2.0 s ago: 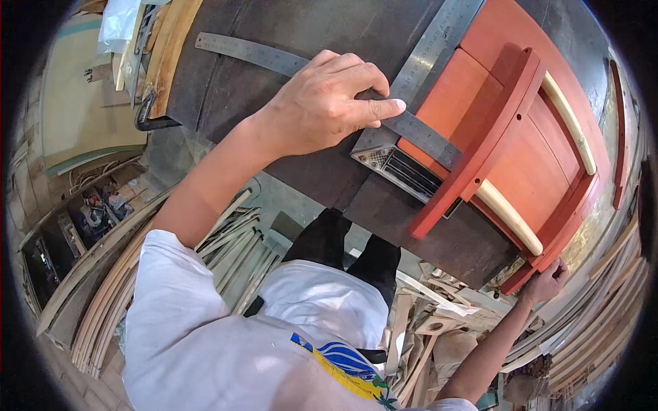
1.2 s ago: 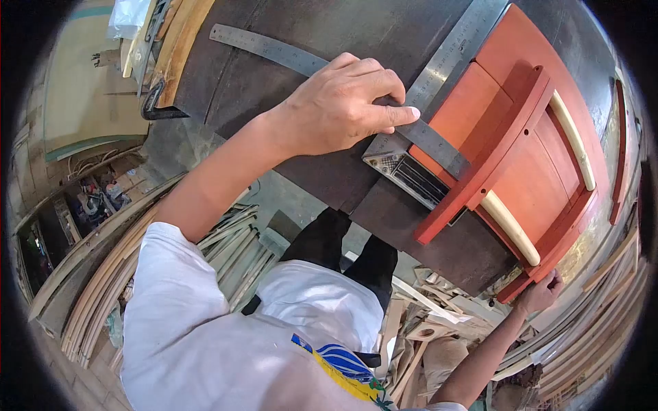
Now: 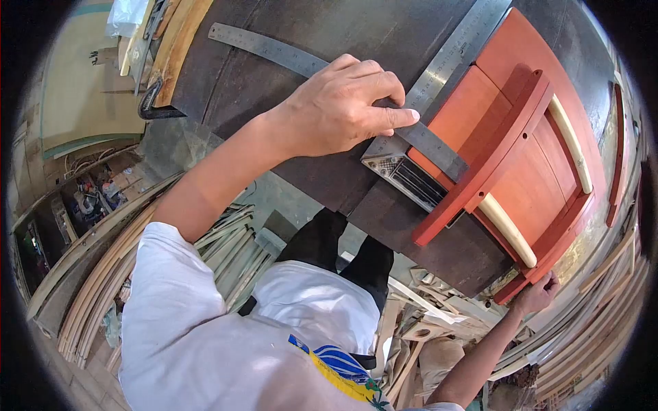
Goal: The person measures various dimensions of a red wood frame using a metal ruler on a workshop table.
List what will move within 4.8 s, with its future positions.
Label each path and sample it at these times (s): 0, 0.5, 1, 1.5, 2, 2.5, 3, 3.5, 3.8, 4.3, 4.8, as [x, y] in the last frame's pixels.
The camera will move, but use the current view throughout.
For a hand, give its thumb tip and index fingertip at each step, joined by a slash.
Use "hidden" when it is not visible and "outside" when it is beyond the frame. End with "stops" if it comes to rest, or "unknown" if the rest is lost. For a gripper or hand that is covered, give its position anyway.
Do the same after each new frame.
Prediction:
flat metal ruler: [347, 84] [346, 84] [345, 88] [350, 81] hidden [548, 289] [534, 278] stops
left hand: [382, 129]/[413, 120] [382, 129]/[414, 120] [382, 131]/[416, 118] [379, 98]/[401, 93] unknown
right hand: [550, 273]/[548, 272] [549, 273]/[548, 272] [549, 273]/[548, 272] [549, 275]/[550, 273] [550, 393]/[590, 371] [556, 320]/[570, 311] [546, 299]/[556, 289] stops

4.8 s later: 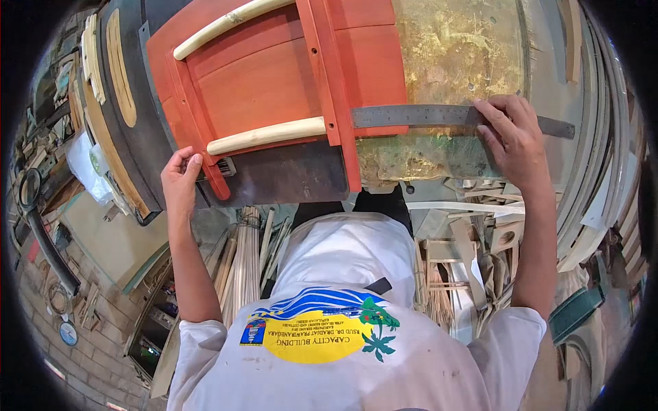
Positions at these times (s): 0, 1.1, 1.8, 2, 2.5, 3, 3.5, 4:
flat metal ruler: [468, 115] [483, 116] [483, 116] [483, 116] [471, 117] [631, 127] [49, 151] [163, 157]
left hand: [199, 154]/[195, 148] [197, 150]/[193, 140] [199, 151]/[191, 136] [199, 151]/[193, 137] [197, 150]/[193, 136] [93, 202]/[103, 168] [59, 266]/[43, 240] [151, 177]/[146, 162]
right hand: [486, 128]/[478, 99] [378, 63]/[384, 33] [338, 70]/[344, 28] [337, 70]/[343, 29] [462, 122]/[463, 97] [577, 255]/[591, 170] unknown

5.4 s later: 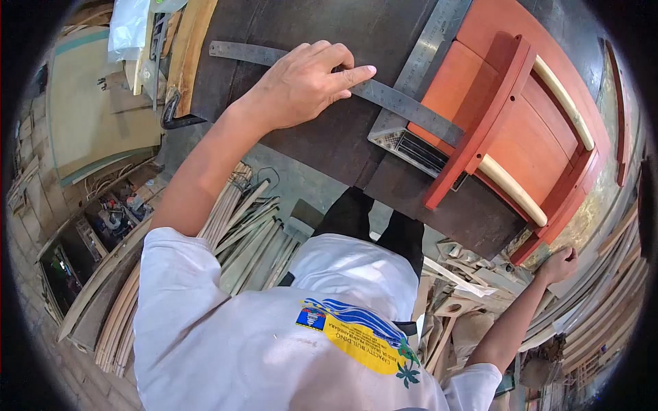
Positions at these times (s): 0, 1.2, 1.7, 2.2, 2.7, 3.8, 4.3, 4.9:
flat metal ruler: [341, 78] [340, 77] [341, 77] [340, 76] [332, 49] [569, 264] [566, 257] [565, 254]
left hand: [341, 91]/[373, 71] [341, 90]/[373, 71] [342, 91]/[372, 71] [341, 91]/[373, 71] [314, 62]/[329, 32] [470, 147]/[454, 122] [471, 150]/[458, 129] [476, 154]/[463, 134]
right hand: [570, 247]/[572, 248] [570, 247]/[571, 249] [570, 247]/[572, 249] [570, 247]/[571, 248] [577, 253]/[579, 252] [567, 280]/[576, 269] [567, 268]/[575, 256] [568, 266]/[575, 253]

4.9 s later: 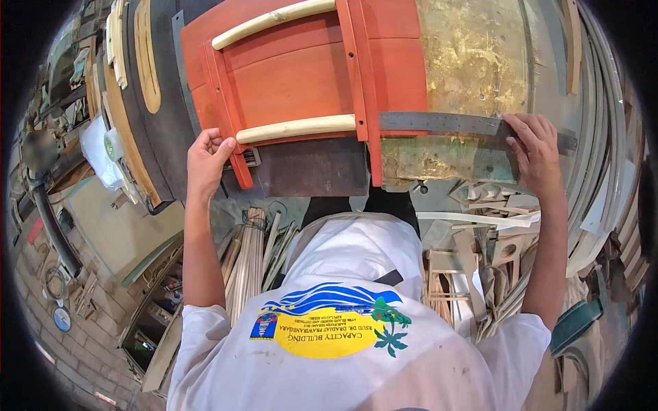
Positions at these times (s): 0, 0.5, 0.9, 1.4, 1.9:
flat metal ruler: [481, 125] [481, 125] [480, 125] [480, 125] [497, 111]
right hand: [515, 138]/[509, 114] [513, 137]/[508, 114] [514, 137]/[507, 112] [513, 138]/[507, 112] [529, 129]/[527, 107]

